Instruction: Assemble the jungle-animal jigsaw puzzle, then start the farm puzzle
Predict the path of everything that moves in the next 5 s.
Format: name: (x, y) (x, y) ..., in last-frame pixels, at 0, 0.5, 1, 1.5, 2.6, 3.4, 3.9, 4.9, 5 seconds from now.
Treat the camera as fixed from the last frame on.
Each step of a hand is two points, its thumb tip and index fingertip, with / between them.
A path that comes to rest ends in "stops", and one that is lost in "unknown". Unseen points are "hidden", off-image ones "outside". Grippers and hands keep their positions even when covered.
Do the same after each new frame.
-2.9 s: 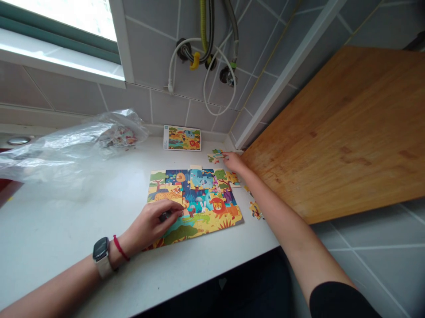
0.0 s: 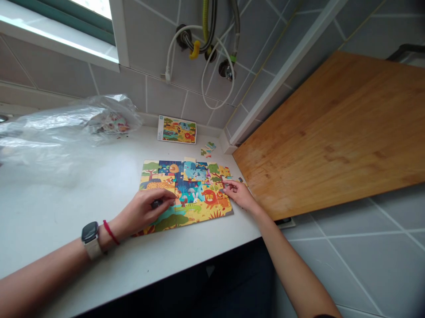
left hand: (173, 200)/(175, 202) (173, 200)/(175, 203) (173, 200)/(175, 202) (173, 199)/(173, 199) (178, 199)/(179, 178) (181, 207)/(183, 194) (193, 186)/(201, 170) (202, 179)/(200, 172) (206, 171)/(198, 170)
right hand: (223, 189)/(220, 183) (213, 206)/(213, 186) (214, 207)/(214, 187) (238, 195)/(243, 179) (249, 205)/(248, 199) (246, 211)/(245, 201) (247, 212)/(244, 205) (249, 213)/(245, 207) (250, 214)/(246, 209)

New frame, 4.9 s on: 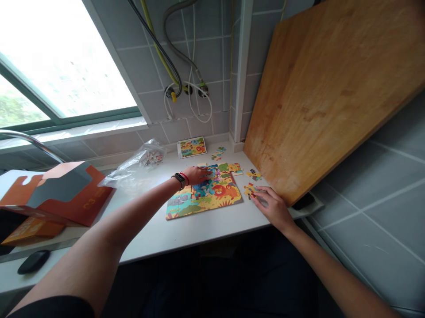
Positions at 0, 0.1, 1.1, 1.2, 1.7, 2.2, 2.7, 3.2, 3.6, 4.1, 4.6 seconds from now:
yellow jigsaw piece with dark and red markings: (250, 190) (250, 191) (193, 182) (192, 181) (193, 182) (193, 180) stops
blue elephant jigsaw piece: (203, 171) (203, 171) (203, 171) (203, 171) (202, 168) (203, 168) (202, 167) (201, 166) (199, 166) (197, 166) (194, 166)
left hand: (211, 178)/(212, 174) (210, 171)/(209, 172) (183, 184)/(191, 187) (183, 184)/(190, 187) (184, 184)/(190, 184) (187, 187)/(193, 181) (189, 188)/(195, 186) stops
right hand: (254, 198)/(252, 194) (254, 199)/(252, 195) (198, 185)/(195, 184) (198, 185)/(195, 184) (199, 186)/(194, 178) (205, 178)/(200, 175) (206, 173)/(203, 169) (207, 173)/(204, 169) (207, 173)/(203, 171) (208, 175)/(203, 169) (204, 173)/(201, 171)

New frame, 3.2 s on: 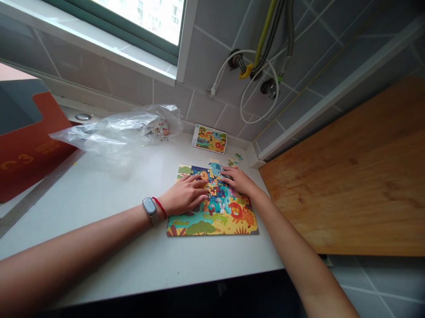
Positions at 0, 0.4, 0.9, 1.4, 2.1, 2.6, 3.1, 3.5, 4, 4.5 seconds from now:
right hand: (221, 179)/(218, 173) (222, 179)/(216, 175) (223, 183)/(218, 173) (219, 179)/(215, 175) (227, 196)/(221, 193) (228, 196)/(222, 192) (227, 197)/(218, 192) (229, 197)/(218, 192) (230, 198)/(224, 182) (234, 198)/(228, 192)

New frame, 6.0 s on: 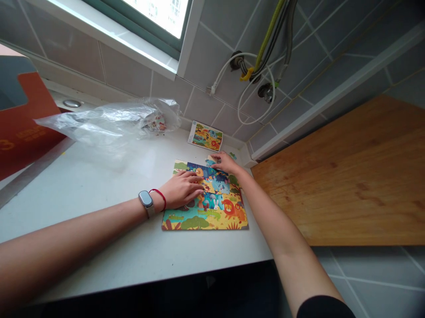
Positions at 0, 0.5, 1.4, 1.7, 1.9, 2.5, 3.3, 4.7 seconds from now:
blue elephant jigsaw piece: (211, 162) (218, 166) (216, 174) (216, 173) (215, 171) (214, 172) (213, 172) (215, 176)
right hand: (211, 167)/(209, 156) (217, 167)/(216, 165) (214, 178)/(211, 170) (214, 177)/(210, 169) (214, 177)/(210, 163) (214, 178)/(214, 173) (215, 177)/(212, 173) (231, 159)/(235, 153)

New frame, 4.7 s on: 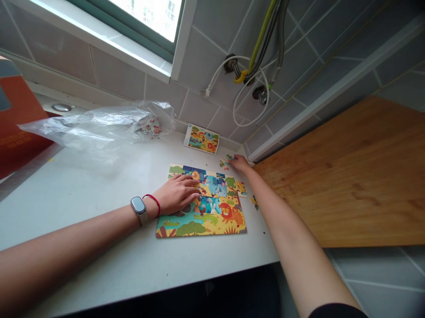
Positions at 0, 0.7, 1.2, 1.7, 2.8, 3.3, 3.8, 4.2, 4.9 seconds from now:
pale blue and green jigsaw piece: (229, 159) (226, 156) (225, 173) (208, 201) (216, 203) (215, 207) (214, 207) stops
left hand: (199, 195)/(200, 194) (200, 195)/(200, 194) (196, 188)/(200, 189) (196, 186)/(198, 189) (194, 192)/(194, 189) stops
right hand: (227, 161)/(231, 155) (228, 152)/(232, 153) (228, 177)/(231, 175) (223, 180)/(220, 178) (211, 206)/(209, 193) (218, 196)/(214, 194) (217, 199)/(217, 197) (222, 190)/(222, 193) (214, 211)/(217, 200)

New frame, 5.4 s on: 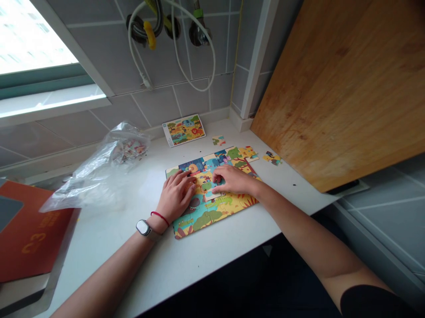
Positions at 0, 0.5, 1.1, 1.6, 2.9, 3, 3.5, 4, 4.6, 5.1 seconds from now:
right hand: (212, 192)/(215, 184) (210, 193)/(208, 183) (209, 199)/(207, 183) (209, 196)/(206, 183) (210, 179)/(209, 172) (208, 183)/(205, 177) (217, 194)/(220, 180) (212, 194)/(206, 187) (212, 199)/(202, 194) (211, 199)/(203, 194)

